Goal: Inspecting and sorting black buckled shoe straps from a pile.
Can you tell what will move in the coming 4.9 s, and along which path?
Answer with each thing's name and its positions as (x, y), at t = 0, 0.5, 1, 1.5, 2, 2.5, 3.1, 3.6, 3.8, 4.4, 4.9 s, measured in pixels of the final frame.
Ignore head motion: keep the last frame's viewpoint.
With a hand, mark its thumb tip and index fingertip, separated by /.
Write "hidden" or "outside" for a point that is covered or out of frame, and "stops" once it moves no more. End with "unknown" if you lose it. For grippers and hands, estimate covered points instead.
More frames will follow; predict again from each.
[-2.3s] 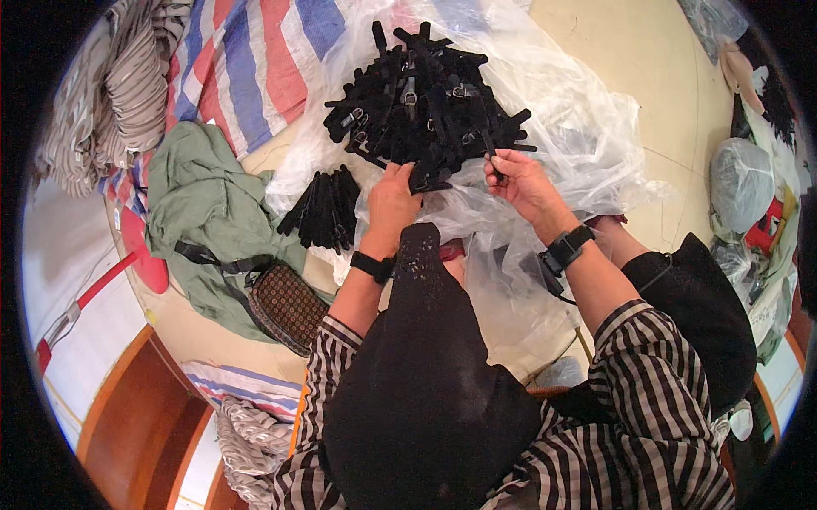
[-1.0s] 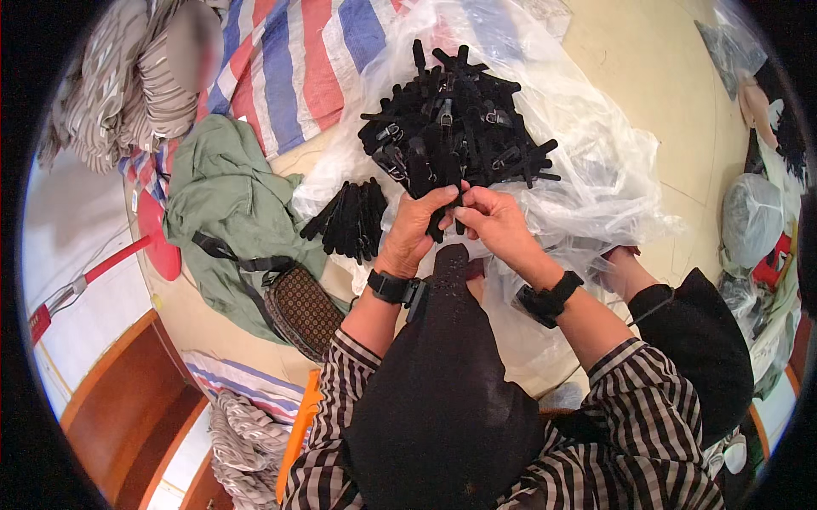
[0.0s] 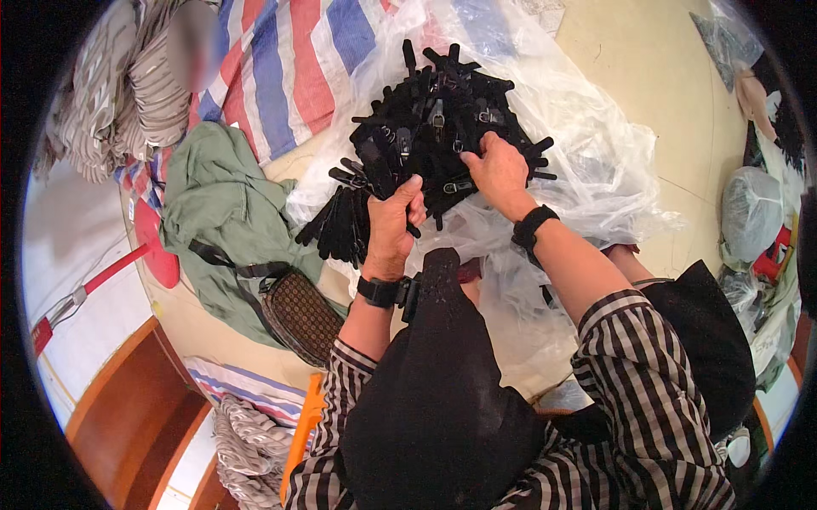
bundle of black buckled straps: (383, 170) (394, 150) (409, 148) (419, 166) (409, 182) (413, 171) (433, 151) (408, 196) (394, 200) (377, 185) (387, 175)
black buckled shoe strap: (486, 124) (494, 143) (486, 150) (466, 160) hidden hidden hidden hidden hidden hidden hidden
black buckled shoe strap: hidden hidden hidden hidden (535, 146) (520, 145) (503, 155) hidden hidden hidden hidden
black buckled shoe strap: hidden hidden hidden hidden hidden hidden hidden hidden hidden (453, 186) (473, 182)
left hand: (418, 178)/(416, 190) (435, 156)/(438, 162) (443, 162)/(449, 163) (462, 191)/(460, 189) (445, 199)/(447, 194) (444, 189)/(443, 198) (473, 164)/(478, 156) (433, 216)/(436, 203) (419, 216)/(419, 225) (405, 194)/(408, 198) (425, 187)/(424, 185)
right hand: (466, 157)/(485, 144) (482, 164)/(488, 174) (472, 177)/(473, 184) (466, 183)/(467, 182) (540, 156)/(537, 151) (509, 160)/(517, 162) (497, 173)/(505, 179) (430, 230)/(444, 225) (439, 229)/(444, 224) (472, 172)/(474, 174) (501, 170)/(499, 176)

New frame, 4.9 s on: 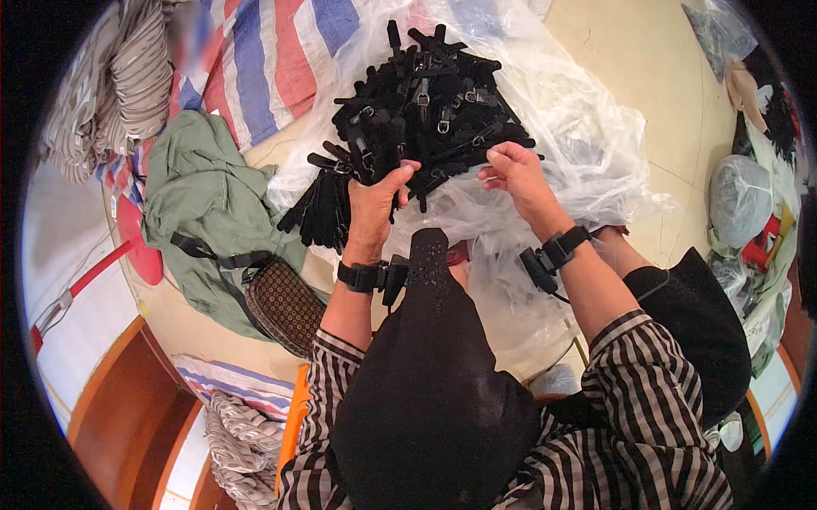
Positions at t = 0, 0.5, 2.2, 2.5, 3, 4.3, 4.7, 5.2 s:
bundle of black buckled straps: (370, 156) (389, 139) (410, 149) (407, 166) (361, 162) (384, 151) (416, 160) (419, 169)
black buckled shoe strap: (460, 163) (476, 150) (464, 168) (446, 167) hidden hidden hidden hidden
black buckled shoe strap: hidden hidden hidden hidden (464, 165) (459, 173) (465, 180) (459, 181)
left hand: (410, 167)/(410, 165) (429, 152)/(428, 137) (451, 177)/(449, 156) (443, 195)/(442, 191) (396, 172)/(396, 179) (423, 169)/(423, 148) (460, 187)/(460, 170) (456, 211)/(452, 190)
right hand: (488, 151)/(487, 157) (521, 129)/(516, 133) (479, 133)/(478, 142) (466, 149)/(463, 156) (478, 172)/(484, 154) (497, 155)/(493, 151) (488, 159)/(488, 151) (465, 165)/(466, 158)

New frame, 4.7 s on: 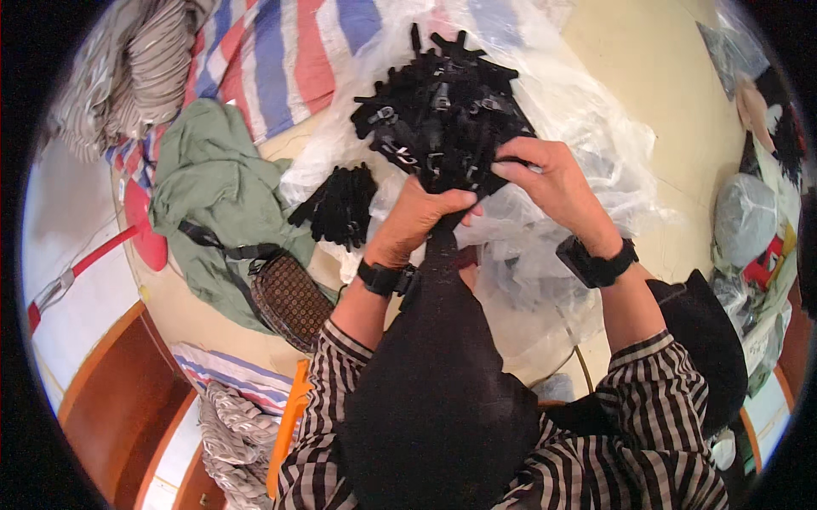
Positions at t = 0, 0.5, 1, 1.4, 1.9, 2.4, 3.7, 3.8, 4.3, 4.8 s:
bundle of black buckled straps: (437, 163) (436, 172) (277, 115) (317, 86) (325, 87) (327, 94) stops
bundle of black buckled straps: hidden hidden hidden hidden hidden hidden hidden hidden (438, 177) (429, 152)
black buckled shoe strap: hidden hidden hidden hidden hidden (490, 175) (529, 148) (528, 137) (525, 151) (527, 150)
left hand: (478, 192)/(478, 176) (472, 215)/(469, 195) (304, 121)/(307, 126) (333, 107)/(316, 106) (345, 112)/(321, 112) (431, 161)/(430, 152) (451, 171)/(439, 182) (455, 166)/(440, 177) (448, 180)/(458, 180) (430, 168)/(441, 165)
right hand: (506, 167)/(507, 159) (484, 171)/(485, 164) (506, 175)/(500, 172) (493, 190)/(489, 186) (489, 185)/(486, 182) (511, 181)/(512, 175) (528, 162)/(532, 164) (524, 149)/(527, 154) (523, 154)/(524, 163) (528, 151)/(518, 137)

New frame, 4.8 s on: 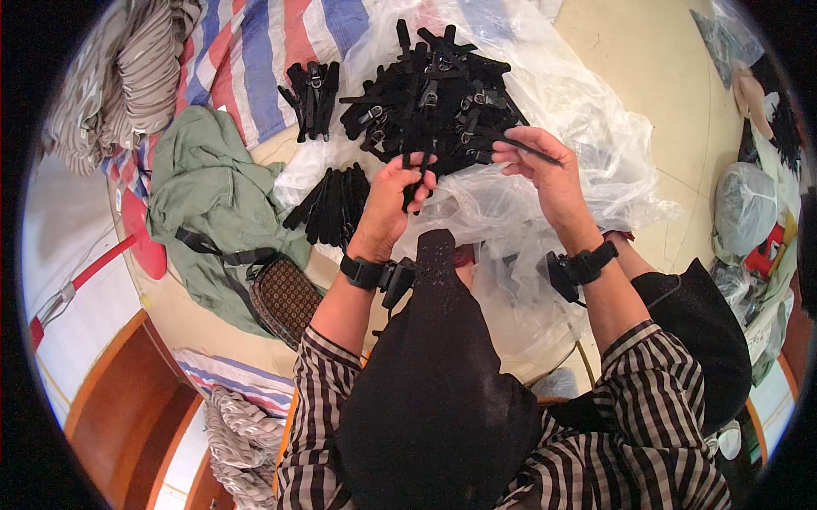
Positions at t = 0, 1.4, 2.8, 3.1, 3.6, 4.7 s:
bundle of black buckled straps: (417, 150) (427, 132) (421, 158) (418, 158) (417, 148) (422, 132)
black buckled shoe strap: (517, 144) (498, 154) hidden hidden hidden hidden
black buckled shoe strap: hidden hidden hidden hidden (497, 136) (508, 109)
left hand: (420, 166)/(430, 163) (447, 149)/(447, 152) (431, 175)/(431, 176) (432, 174)/(432, 175) (432, 166)/(434, 170) (439, 146)/(446, 145)
right hand: (519, 145)/(508, 131) (504, 150)/(497, 150) (494, 155)/(496, 137) (496, 161)/(493, 145) (512, 137)/(516, 132) (552, 125)/(548, 123)

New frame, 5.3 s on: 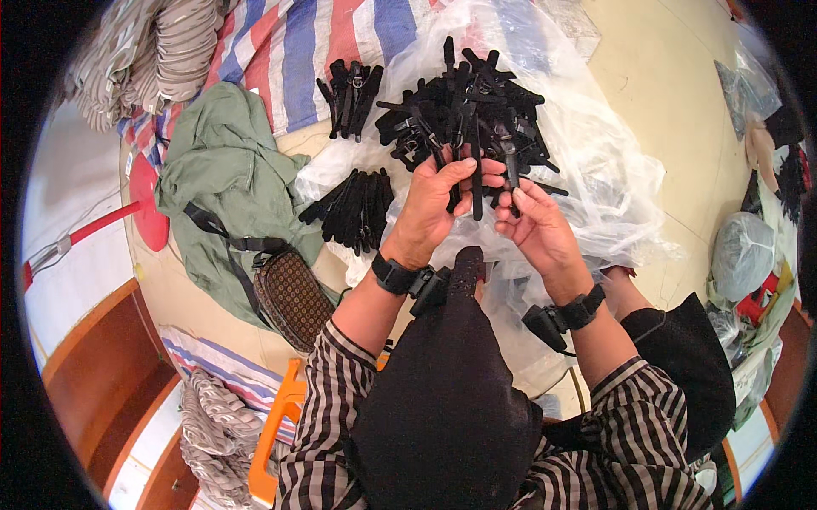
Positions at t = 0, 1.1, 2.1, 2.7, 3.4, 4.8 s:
bundle of black buckled straps: (453, 143) (465, 145) (454, 152) (441, 153) (438, 155) (445, 146)
black buckled shoe strap: (508, 150) (509, 155) (535, 155) (532, 182) hidden hidden
black buckled shoe strap: hidden hidden hidden hidden (505, 165) (471, 175)
left hand: (470, 159)/(476, 155) (482, 176)/(483, 166) (468, 172)/(474, 176) (448, 161)/(460, 163) (447, 168)/(459, 170) (459, 161)/(465, 159)
right hand: (520, 192)/(507, 184) (509, 196)/(506, 189) (526, 179)/(526, 185) (527, 186)/(529, 190) (527, 182)/(523, 168) (481, 205)/(482, 205)

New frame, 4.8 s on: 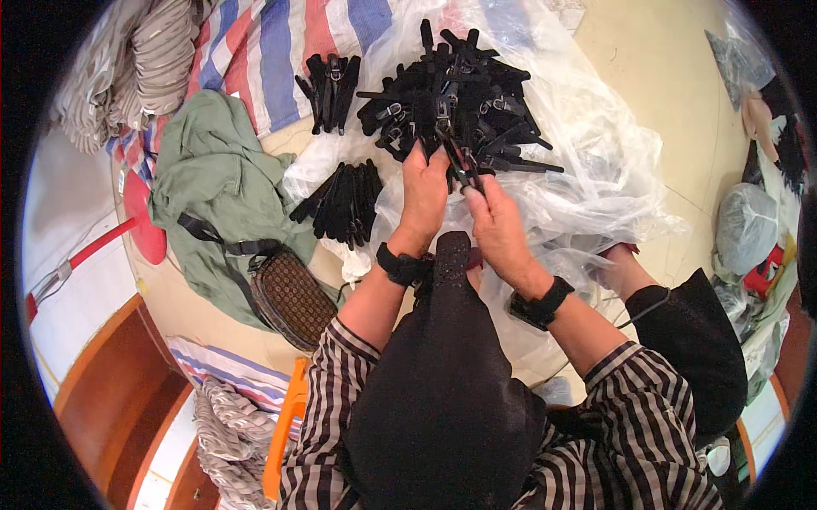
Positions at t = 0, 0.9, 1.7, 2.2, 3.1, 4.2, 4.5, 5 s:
bundle of black buckled straps: (430, 130) (414, 141) (425, 148) (421, 142) (432, 137) (427, 149) (432, 144) (437, 152)
black buckled shoe strap: hidden hidden (550, 145) (514, 150) (535, 130) hidden hidden hidden
black buckled shoe strap: hidden hidden hidden hidden hidden (533, 163) (508, 162) (472, 167)
left hand: (446, 144)/(452, 142) (435, 150)/(444, 169) (454, 163)/(463, 165) (451, 161)/(458, 161) (463, 158)/(468, 157) (454, 173)/(455, 175) (459, 162)/(463, 167) (463, 172)/(463, 176)
right hand: (472, 188)/(473, 188) (473, 201)/(468, 182) (546, 168)/(548, 166) (531, 177)/(525, 168) (528, 156)/(524, 160) (460, 193)/(461, 188) (543, 170)/(543, 168) (476, 194)/(480, 198)

